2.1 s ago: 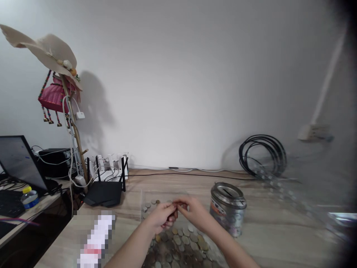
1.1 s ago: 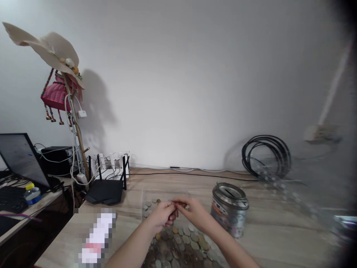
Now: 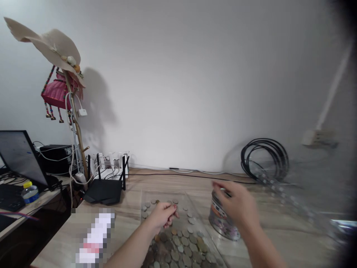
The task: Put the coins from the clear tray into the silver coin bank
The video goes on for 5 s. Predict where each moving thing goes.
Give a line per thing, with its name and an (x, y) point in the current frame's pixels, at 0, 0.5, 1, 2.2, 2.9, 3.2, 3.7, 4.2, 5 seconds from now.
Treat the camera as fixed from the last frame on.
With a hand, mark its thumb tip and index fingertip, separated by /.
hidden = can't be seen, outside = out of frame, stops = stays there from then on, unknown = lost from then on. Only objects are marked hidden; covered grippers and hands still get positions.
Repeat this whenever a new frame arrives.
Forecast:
handful of coins: hidden hidden hidden hidden (189, 266) outside outside (171, 222) (170, 209)
left hand: (177, 204)/(179, 216) (181, 212)/(181, 212) (176, 206)/(173, 207) (179, 244)/(175, 220) outside/(181, 267) outside outside (170, 211)/(180, 219) (171, 208)/(177, 207)
right hand: (213, 187)/(211, 185) (206, 191)/(202, 191) (206, 191)/(204, 187) (185, 225)/(178, 210) outside outside outside (181, 235)/(177, 230) (232, 189)/(232, 193)

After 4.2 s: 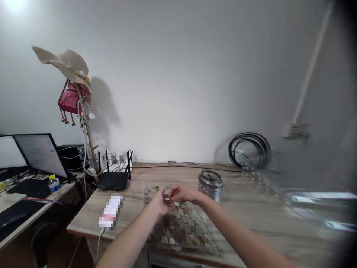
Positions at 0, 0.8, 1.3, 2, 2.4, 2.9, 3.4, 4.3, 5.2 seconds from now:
handful of coins: (167, 197) (167, 188) (168, 191) (165, 191) (167, 191) (165, 191) (167, 189) (165, 192) (166, 192)
left hand: (166, 189)/(174, 195) (167, 188)/(171, 187) (170, 185)/(173, 190) (169, 189)/(171, 187) (169, 188)/(171, 186) (167, 188)/(171, 187) (169, 187)/(170, 184) (170, 186)/(169, 187) (169, 191)/(171, 187)
right hand: (173, 201)/(171, 200) (212, 172)/(213, 175) (171, 183)/(169, 186) (213, 172)/(213, 173) (184, 176)/(182, 175) (206, 169)/(205, 168) (197, 170)/(196, 169) (211, 170)/(211, 171) (214, 171)/(214, 171)

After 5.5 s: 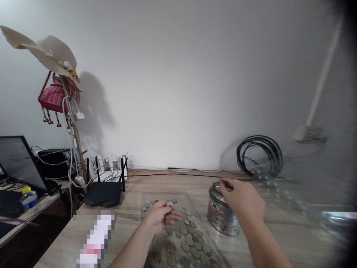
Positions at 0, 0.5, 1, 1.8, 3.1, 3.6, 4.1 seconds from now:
handful of coins: hidden hidden hidden hidden (183, 262) outside outside
left hand: (173, 206)/(173, 208) (171, 206)/(176, 206) (163, 197)/(173, 203) (161, 194)/(176, 201) outside outside unknown
right hand: (222, 183)/(220, 181) (186, 194)/(182, 194) (230, 189)/(228, 189) (217, 184)/(216, 184) outside/(181, 253) outside outside

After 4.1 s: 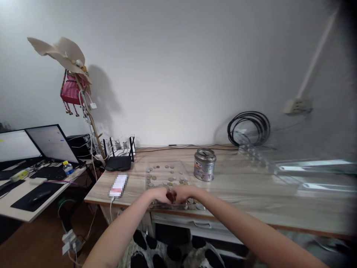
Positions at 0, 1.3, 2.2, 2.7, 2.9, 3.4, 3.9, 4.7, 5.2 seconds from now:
handful of coins: (171, 196) (163, 166) (164, 169) stops
right hand: (178, 206)/(176, 206) (187, 145)/(187, 147) (174, 157)/(172, 158) (206, 147)/(205, 148) (206, 149)/(206, 150) (168, 162)/(167, 164) (203, 148)/(206, 151) (168, 167)/(169, 170) (197, 146)/(199, 146)

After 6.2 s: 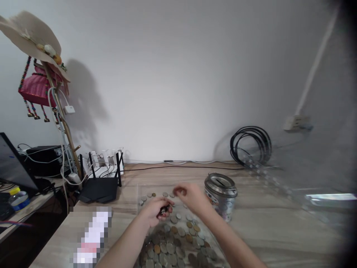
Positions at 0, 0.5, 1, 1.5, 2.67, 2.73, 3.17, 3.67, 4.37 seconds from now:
silver tin coin bank: (221, 196) (221, 196) (221, 196) (221, 196) (221, 196) (221, 196) (221, 196) (221, 196) (210, 190)
handful of coins: (165, 210) (162, 208) (162, 207) (162, 207) (164, 209) (164, 209) (163, 210) (160, 205) (157, 204)
left hand: (171, 202)/(171, 203) (169, 200)/(166, 200) (168, 199)/(167, 202) (163, 201)/(167, 200) (165, 200)/(172, 204) (166, 200)/(173, 205) (167, 200)/(171, 205) (161, 201)/(164, 198) (158, 199)/(159, 197)
right hand: (180, 190)/(177, 191) (223, 179)/(221, 178) (169, 200)/(167, 200) (223, 177)/(222, 178) (168, 208)/(166, 210) (168, 205)/(167, 208) (172, 189)/(173, 196) (217, 175)/(222, 177) (204, 195)/(215, 185)

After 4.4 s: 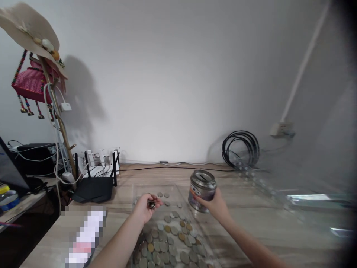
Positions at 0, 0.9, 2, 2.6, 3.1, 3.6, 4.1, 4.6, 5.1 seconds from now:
handful of coins: (152, 204) (155, 195) (158, 201) (163, 201) (163, 203) (165, 205) (163, 199) (161, 201) (160, 201)
left hand: (153, 199)/(154, 197) (156, 188)/(158, 187) (159, 190)/(163, 198) (164, 190)/(168, 201) (165, 190)/(169, 201) (172, 196)/(168, 203) (167, 190)/(166, 197) (162, 195)/(166, 198) (161, 196)/(165, 194)
right hand: (197, 196)/(207, 186) (163, 193)/(157, 196) (162, 201)/(157, 198) (169, 191)/(168, 194) (166, 193)/(165, 196) (202, 171)/(202, 172) (178, 184)/(175, 184) (191, 176)/(189, 176) (200, 171)/(199, 172)

